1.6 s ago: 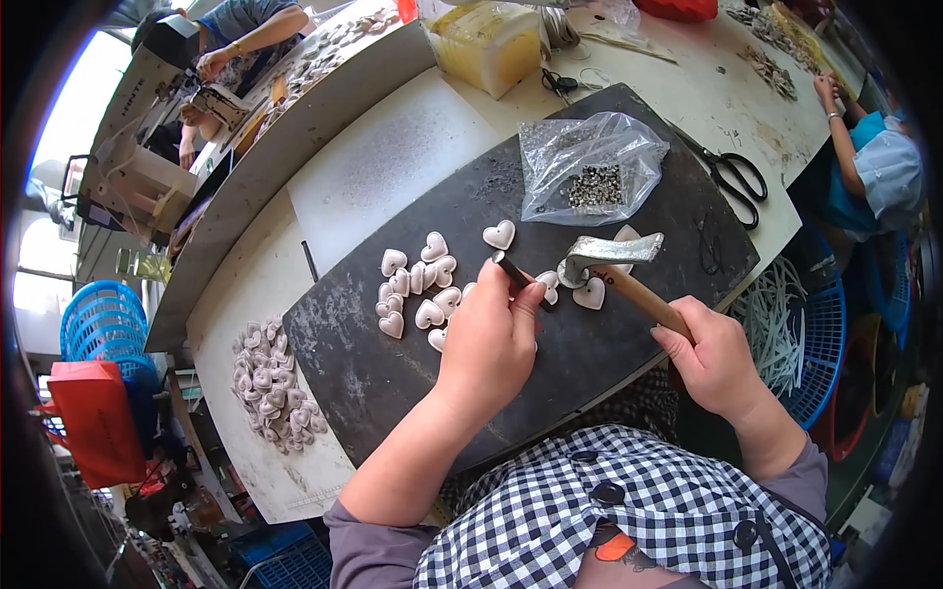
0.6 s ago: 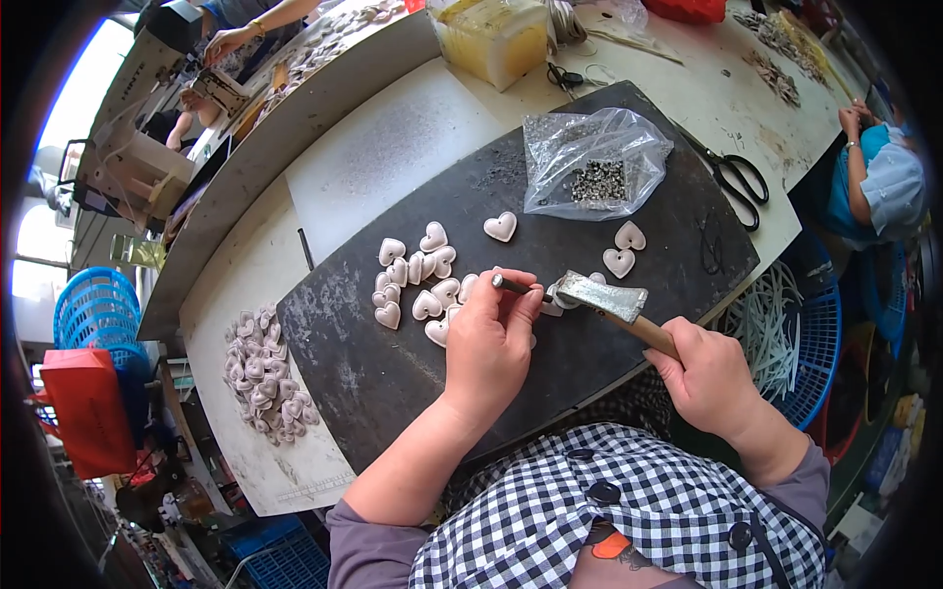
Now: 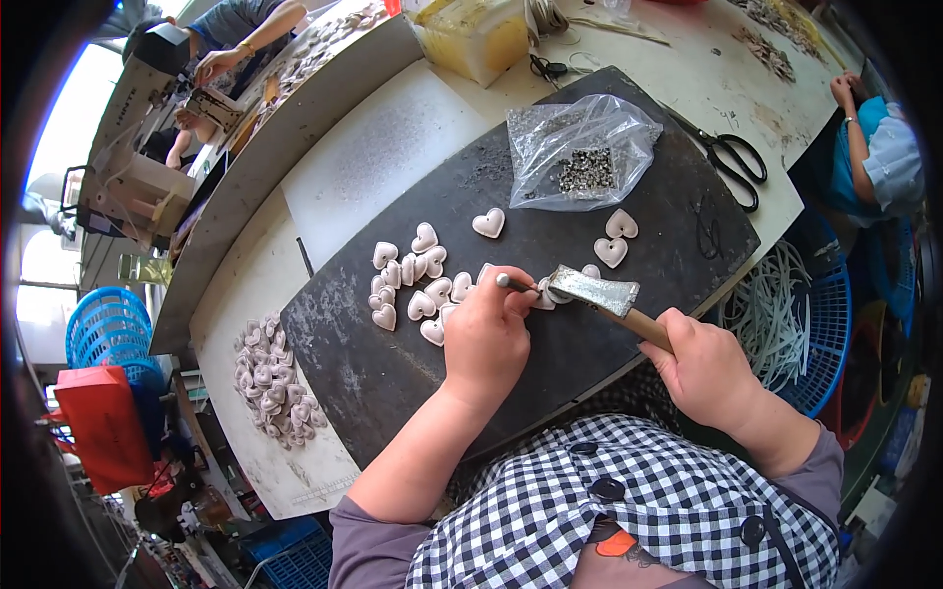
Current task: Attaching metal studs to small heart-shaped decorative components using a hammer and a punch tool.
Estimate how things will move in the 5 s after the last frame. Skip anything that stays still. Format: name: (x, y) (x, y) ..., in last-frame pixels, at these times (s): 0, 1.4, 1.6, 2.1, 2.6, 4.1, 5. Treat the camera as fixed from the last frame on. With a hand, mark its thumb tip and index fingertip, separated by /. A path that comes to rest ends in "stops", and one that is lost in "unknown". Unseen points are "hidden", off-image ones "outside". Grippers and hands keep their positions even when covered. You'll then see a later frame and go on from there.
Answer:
wooden-handled hammer: (616, 308) (611, 275) (606, 308) (564, 310) (589, 342) (593, 296) (606, 304)
dark metal punch: (516, 284) (443, 305) (454, 332) (479, 370) (478, 339) (488, 339) (469, 348)
pale pink padded heart: hidden (514, 340) (514, 340) (514, 340) (515, 341) (527, 334) (568, 309)
left hand: (510, 292)/(522, 285) (459, 306)/(450, 302) (463, 335)/(463, 329) (495, 371)/(489, 362) (483, 342)/(486, 333) (508, 346)/(501, 336) (483, 354)/(480, 343)
right hand: (646, 351)/(665, 337) (654, 329)/(669, 312) (656, 367)/(667, 351) (608, 361)/(621, 344) (622, 384)/(635, 364) (633, 351)/(642, 333) (637, 357)/(646, 339)

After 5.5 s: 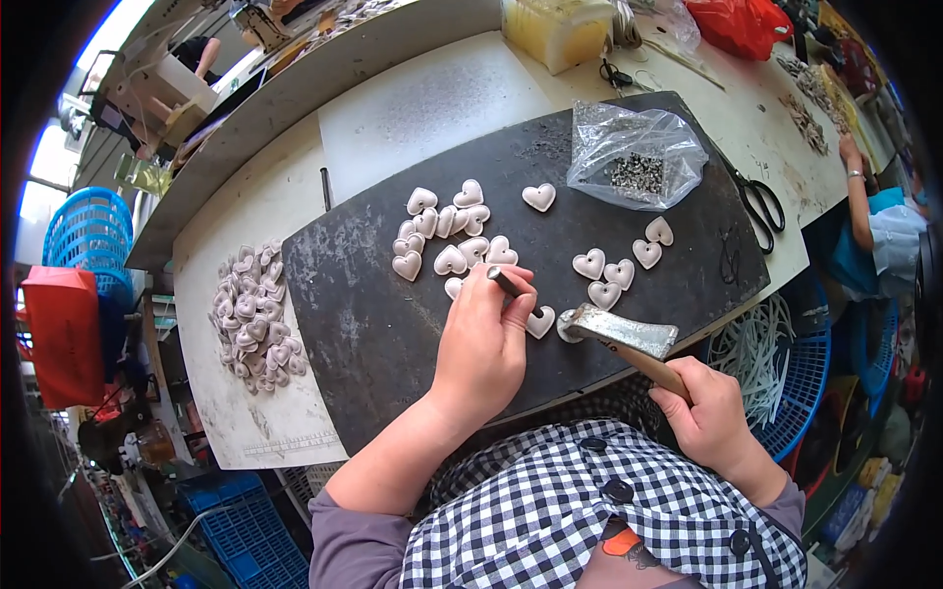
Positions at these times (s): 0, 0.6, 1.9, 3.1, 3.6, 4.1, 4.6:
wooden-handled hammer: (626, 346) (615, 335) (629, 276) (609, 320) (613, 326) (614, 325) (654, 293)
dark metal punch: (511, 289) (522, 313) (531, 299) (513, 281) (517, 284) stops
pale pink padded heart: (541, 321) (541, 323) (572, 300) (585, 276) stops
pale pink padded heart: (538, 197) (538, 197) (538, 197) (541, 304) (540, 306) (540, 305) (581, 284)
left hand: (527, 299)/(526, 289) (524, 317)/(529, 310) (551, 311)/(541, 296) (526, 293)/(527, 274) (515, 293)/(522, 282) (519, 293)/(527, 282) (531, 290)/(523, 286)
right hand: (653, 395)/(664, 374) (635, 386)/(649, 369) (650, 347)/(661, 333) (633, 374)/(651, 360) (631, 376)/(647, 364) (630, 376)/(647, 363) (662, 350)/(675, 328)

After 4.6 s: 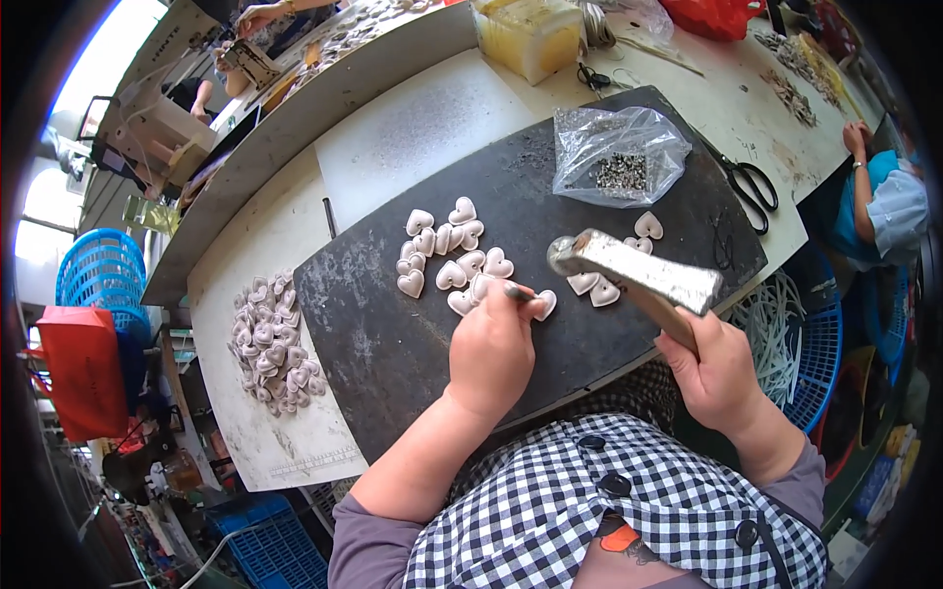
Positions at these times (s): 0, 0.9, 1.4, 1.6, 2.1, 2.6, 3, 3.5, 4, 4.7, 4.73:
wooden-handled hammer: (645, 287) (598, 276) (606, 289) (591, 297) (610, 316) (615, 333) (606, 335) (608, 335) (605, 317) (593, 319) (594, 313)
dark metal punch: (520, 294) (460, 274) (501, 345) (499, 327) (506, 344) (502, 327) (498, 328) (495, 322) (529, 327) (499, 354) (509, 357)
pale pink padded heart: (485, 289) (485, 289) (499, 348) (503, 347) (515, 345) (535, 333) (534, 332) (533, 333) (535, 337) (534, 333) (538, 328)
left hand: (529, 297)/(521, 295) (476, 291)/(455, 277) (489, 366)/(510, 337) (497, 343)/(502, 314) (523, 363)/(509, 334) (515, 336)/(512, 315) (515, 337)/(508, 320) (509, 323)/(504, 315) (511, 341)/(530, 322) (525, 353)/(507, 345) (532, 354)/(517, 345)
right hand: (660, 342)/(670, 319) (634, 339)/(642, 323) (635, 350)/(642, 335) (625, 355)/(633, 340) (638, 367)/(643, 348) (644, 379)/(652, 356) (635, 380)/(649, 360) (634, 382)/(649, 361) (640, 373)/(649, 353) (634, 367)/(648, 351) (636, 362)/(649, 345)

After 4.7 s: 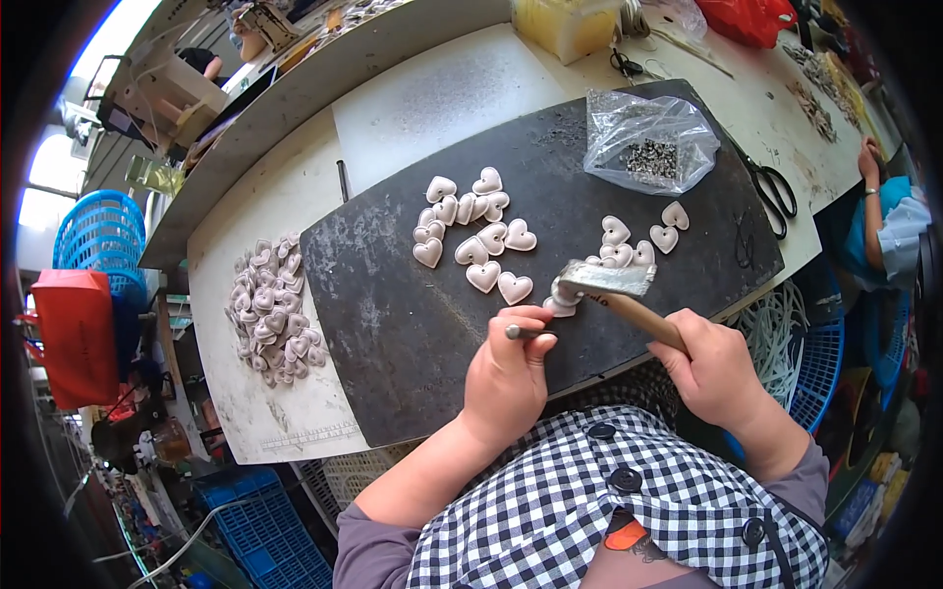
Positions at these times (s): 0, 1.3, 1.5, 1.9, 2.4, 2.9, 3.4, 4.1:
wooden-handled hammer: (616, 297) (595, 305) (595, 299) (593, 303) (622, 268) (589, 289) (625, 233) (612, 255)
dark metal punch: (528, 333) (491, 271) (491, 278) (481, 271) (528, 278) (472, 283) (517, 273) (494, 249)
pale pink padded heart: (558, 306) hidden hidden hidden (573, 289) stops
pale pink padded heart: (514, 287) (514, 289) (515, 289) (515, 289) (544, 292) (579, 295) stops
pale pink padded heart: (520, 236) (520, 236) (520, 236) (520, 236) (520, 236) (520, 236) (520, 236) (536, 264)
left hand: (551, 332)/(538, 322) (498, 282)/(497, 271) (490, 281)/(498, 271) (485, 272)/(493, 267) (512, 288)/(520, 274) (491, 286)/(479, 281) (526, 272)/(523, 266) (511, 250)/(509, 245)
right hand: (654, 351)/(668, 335) (622, 357)/(640, 337) (622, 353)/(641, 333) (620, 355)/(641, 336) (648, 338)/(654, 312) (620, 341)/(636, 324) (656, 303)/(668, 296) (652, 314)/(664, 298)

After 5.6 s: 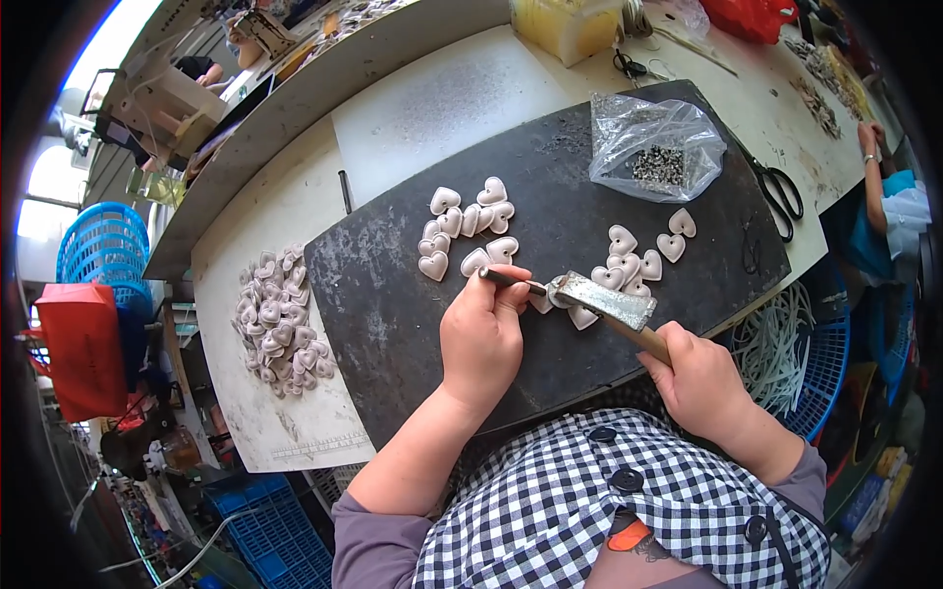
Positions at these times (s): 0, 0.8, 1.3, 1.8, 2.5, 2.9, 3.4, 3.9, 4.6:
wooden-handled hammer: (611, 314) (654, 273) (626, 242) (624, 253) (621, 268) (625, 273) (618, 295) (599, 316) (598, 319)
dark metal punch: (510, 281) (524, 290) (569, 313) (495, 290) (487, 256) (481, 294) (493, 304) (493, 300) (512, 308)
pale pink padded heart: (539, 299) (545, 295) (576, 286) stops
pale pink padded heart: (482, 288) (482, 288) (482, 288) (482, 288) (482, 288) (482, 288) (521, 312) (526, 312) (530, 314)
pale pink padded heart: (502, 250) (502, 250) (502, 250) (502, 250) (505, 250) (500, 274) stops
left hand: (516, 285)/(522, 277) (535, 295)/(525, 290) (580, 323)/(569, 300) (501, 294)/(473, 288) (499, 262)/(485, 244) (472, 298)/(486, 281) (503, 316)/(493, 304) (506, 307)/(503, 290) (503, 316)/(512, 298)
right hand: (643, 362)/(662, 344) (669, 342)/(681, 322) (661, 311)/(670, 300) unknown

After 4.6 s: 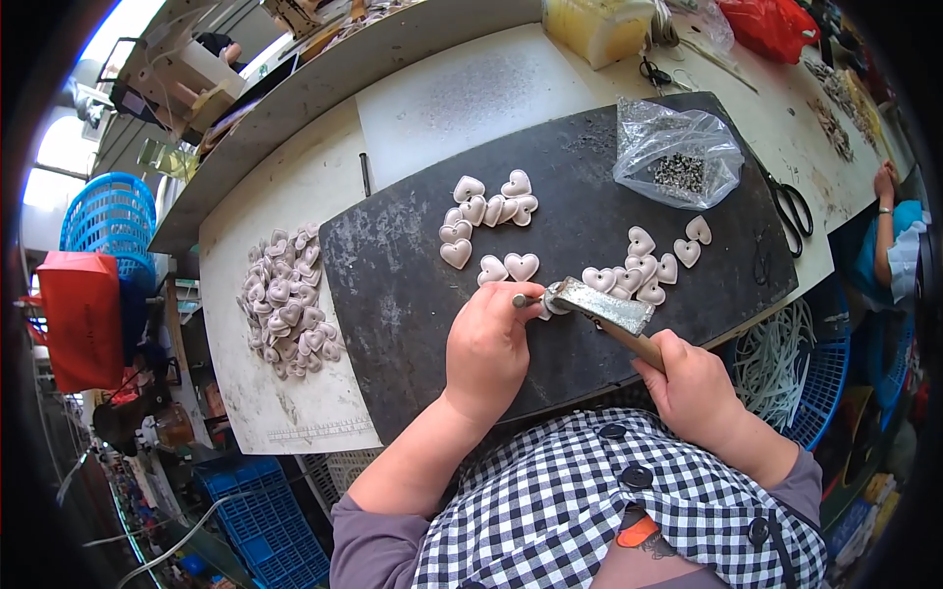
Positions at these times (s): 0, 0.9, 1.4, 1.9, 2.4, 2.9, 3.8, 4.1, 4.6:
wooden-handled hammer: (611, 318) (636, 336) (616, 285) (601, 280) (600, 284) (695, 307) (625, 238) (555, 258) (569, 263)
dark metal punch: (529, 300) (516, 309) (509, 314) (499, 258) (495, 254) (502, 269) (518, 299) (459, 268) (474, 254)
pale pink padded heart: (522, 267) (522, 267) (522, 267) (524, 272) (525, 272) (541, 271) (578, 268) hidden hidden
left hand: (519, 308)/(530, 290) (535, 311)/(542, 293) (522, 311)/(514, 304) (491, 265)/(507, 255) (500, 259)/(501, 250) (521, 266)/(525, 254) (524, 298)/(520, 290) (477, 274)/(476, 270) (479, 259)/(483, 253)
right hand: (637, 368)/(655, 353) (654, 374)/(671, 351) (650, 342)/(662, 327) (631, 336)/(651, 318) (631, 338)/(649, 318) (649, 336)/(658, 314) (651, 306)/(658, 292) (604, 310)/(614, 289) (610, 320)/(626, 300)

